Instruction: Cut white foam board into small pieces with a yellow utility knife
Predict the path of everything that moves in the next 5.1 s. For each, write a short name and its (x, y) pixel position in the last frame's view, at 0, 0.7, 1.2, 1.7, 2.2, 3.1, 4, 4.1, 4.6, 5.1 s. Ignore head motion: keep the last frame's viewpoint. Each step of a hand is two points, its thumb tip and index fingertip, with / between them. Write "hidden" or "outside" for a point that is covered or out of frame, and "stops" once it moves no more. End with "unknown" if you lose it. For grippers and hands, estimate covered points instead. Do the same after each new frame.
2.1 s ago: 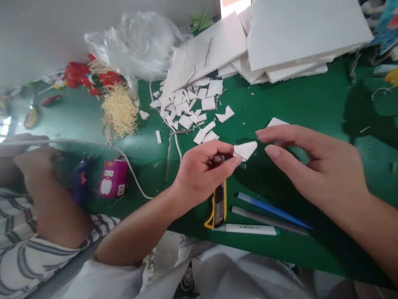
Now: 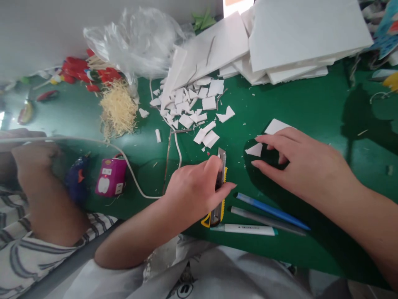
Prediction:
yellow utility knife: (218, 191) (217, 170) (231, 177) (232, 177) (232, 176) (238, 172) (248, 160) (248, 160) (251, 159) (252, 158)
left hand: (225, 183)/(214, 179) (211, 175)/(223, 163) (227, 181)/(241, 171) (228, 179)/(241, 169) (228, 178)/(243, 167) (229, 178)/(245, 164) (229, 177)/(244, 163) (230, 177)/(245, 164) (231, 177)/(248, 162) (232, 177)/(248, 162)
right hand: (256, 158)/(253, 144) (263, 153)/(255, 143) stops

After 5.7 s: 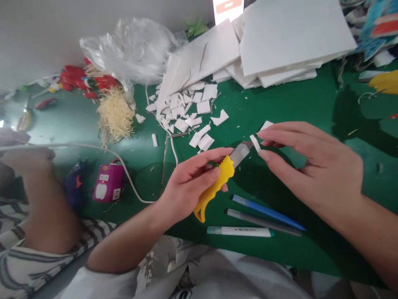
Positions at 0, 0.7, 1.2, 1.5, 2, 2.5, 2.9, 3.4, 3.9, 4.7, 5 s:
yellow utility knife: (221, 178) (224, 177) (219, 169) (148, 183) (152, 190) (150, 193) (154, 198) hidden hidden hidden hidden
small triangular white foam piece: (255, 143) (256, 142) (228, 164) (229, 166) (233, 163) (232, 163) (231, 163) (232, 165) (229, 163) (233, 164) (233, 164)
left hand: (224, 168)/(234, 153) (236, 176)/(238, 156) (205, 177)/(215, 171) (206, 177)/(212, 181) (210, 184)/(213, 195) (204, 184)/(212, 190) (212, 186)/(217, 192) (218, 188)/(215, 181) (213, 183)/(218, 181) (207, 170)/(217, 170) (206, 174)/(215, 174)
right hand: (263, 148)/(255, 141) (264, 145)/(256, 147) (252, 159)/(240, 150) (241, 166)/(231, 159) (239, 158)/(231, 162) (239, 158)/(231, 162) (240, 157)/(232, 163) (242, 157)/(232, 163) (240, 159)/(236, 163) (237, 162)/(229, 157) (237, 163)/(229, 157)

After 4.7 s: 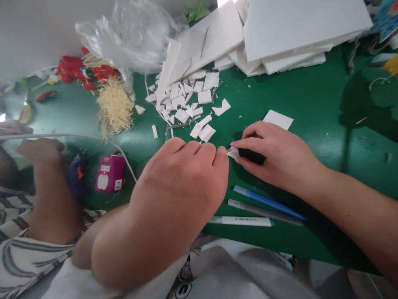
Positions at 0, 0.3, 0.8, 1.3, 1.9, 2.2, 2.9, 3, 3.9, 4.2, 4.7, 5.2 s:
yellow utility knife: hidden hidden hidden hidden hidden (225, 146) (218, 150) (218, 151) (219, 154) (219, 155) (223, 152) (222, 151)
small triangular white foam piece: (234, 154) (234, 153) (234, 153) (235, 152) (235, 153) (237, 154) (256, 121) (253, 122) (251, 127) (251, 129) (253, 126) (251, 126)
left hand: (207, 156)/(217, 159) (206, 160)/(216, 163) (202, 161)/(213, 169) (207, 163)/(217, 167) (208, 162)/(215, 171) (207, 161)/(208, 157) (221, 154)/(231, 132) (222, 154)/(234, 133) (222, 156)/(236, 140) (223, 156)/(235, 140) (229, 154)/(238, 136) (229, 154)/(239, 135)
right hand: (238, 152)/(230, 147) (238, 153)/(230, 148) (238, 153)/(231, 148) (238, 154)/(231, 149) (238, 153)/(232, 150) (238, 157)/(229, 144) (262, 123)/(262, 114) (259, 126)/(260, 114) (252, 136)/(255, 122) (250, 138)/(251, 127) (250, 134)/(253, 121) (254, 134)/(249, 125)

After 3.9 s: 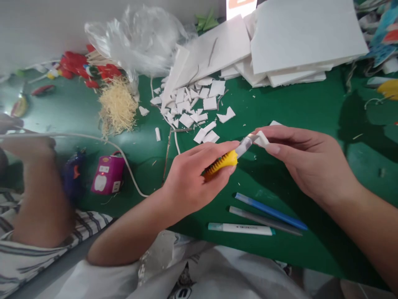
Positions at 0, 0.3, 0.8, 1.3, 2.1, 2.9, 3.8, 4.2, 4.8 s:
right hand: (258, 147)/(262, 133) (256, 148)/(257, 138) (255, 144)/(258, 131) (260, 144)/(256, 136) (257, 147)/(254, 141) (258, 147)/(257, 139) (276, 129)/(272, 133) (273, 132)/(271, 134) (269, 133)/(272, 132)

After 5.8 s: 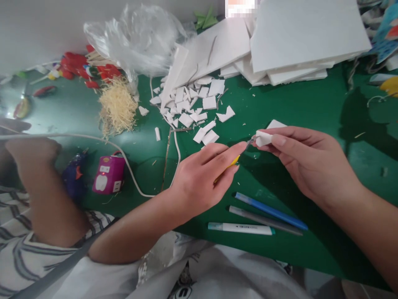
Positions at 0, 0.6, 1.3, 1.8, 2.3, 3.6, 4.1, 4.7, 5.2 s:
yellow utility knife: (230, 165) (236, 162) (236, 163) (228, 164) (218, 153) hidden hidden (231, 147) (237, 151)
small triangular white foam piece: (263, 139) (259, 141) (257, 142) (267, 134) (245, 152) (253, 157) (253, 157) (257, 139) (265, 131)
left hand: (232, 163)/(245, 150) (231, 162)/(244, 150) (231, 163)/(241, 149) (230, 162)/(241, 148) (210, 157)/(225, 145) (225, 167)/(226, 184) (225, 164)/(225, 183) (215, 153)/(234, 142) (227, 159)/(238, 146)
right hand: (261, 137)/(264, 133) (259, 140)/(261, 134) (257, 143)/(256, 137) (263, 141)/(263, 133) (250, 154)/(247, 145) (249, 155)/(244, 153) (250, 156)/(246, 152) (307, 116)/(310, 105) (271, 141)/(269, 147)

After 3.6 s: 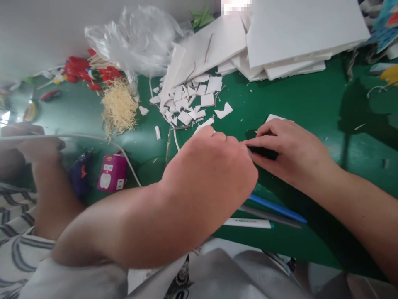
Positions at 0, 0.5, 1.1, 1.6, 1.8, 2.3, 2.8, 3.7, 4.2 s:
yellow utility knife: hidden hidden (228, 141) (234, 146) (225, 144) (231, 150) (235, 173) (216, 146) (219, 145)
small triangular white foam piece: (250, 151) (250, 151) (252, 132) (262, 125) (261, 126) hidden hidden hidden hidden
small rectangular white foam piece: (276, 118) (276, 118) (276, 118) (276, 118) (285, 127) (259, 135) (249, 133) (256, 140) (250, 141)
left hand: (222, 161)/(223, 178) (222, 159)/(223, 177) (211, 148)/(230, 136) (224, 154)/(234, 141) (220, 149)/(230, 136) (221, 156)/(236, 145) (220, 180)/(236, 173) (212, 152)/(224, 138) (212, 149)/(227, 136)
right hand: (247, 150)/(243, 148) (248, 151)/(245, 147) (302, 107)/(304, 96) (268, 135)/(266, 142) (268, 129)/(270, 115) (257, 132)/(257, 132) (246, 131)/(249, 129) (263, 144)/(253, 130) (260, 145)/(249, 124)

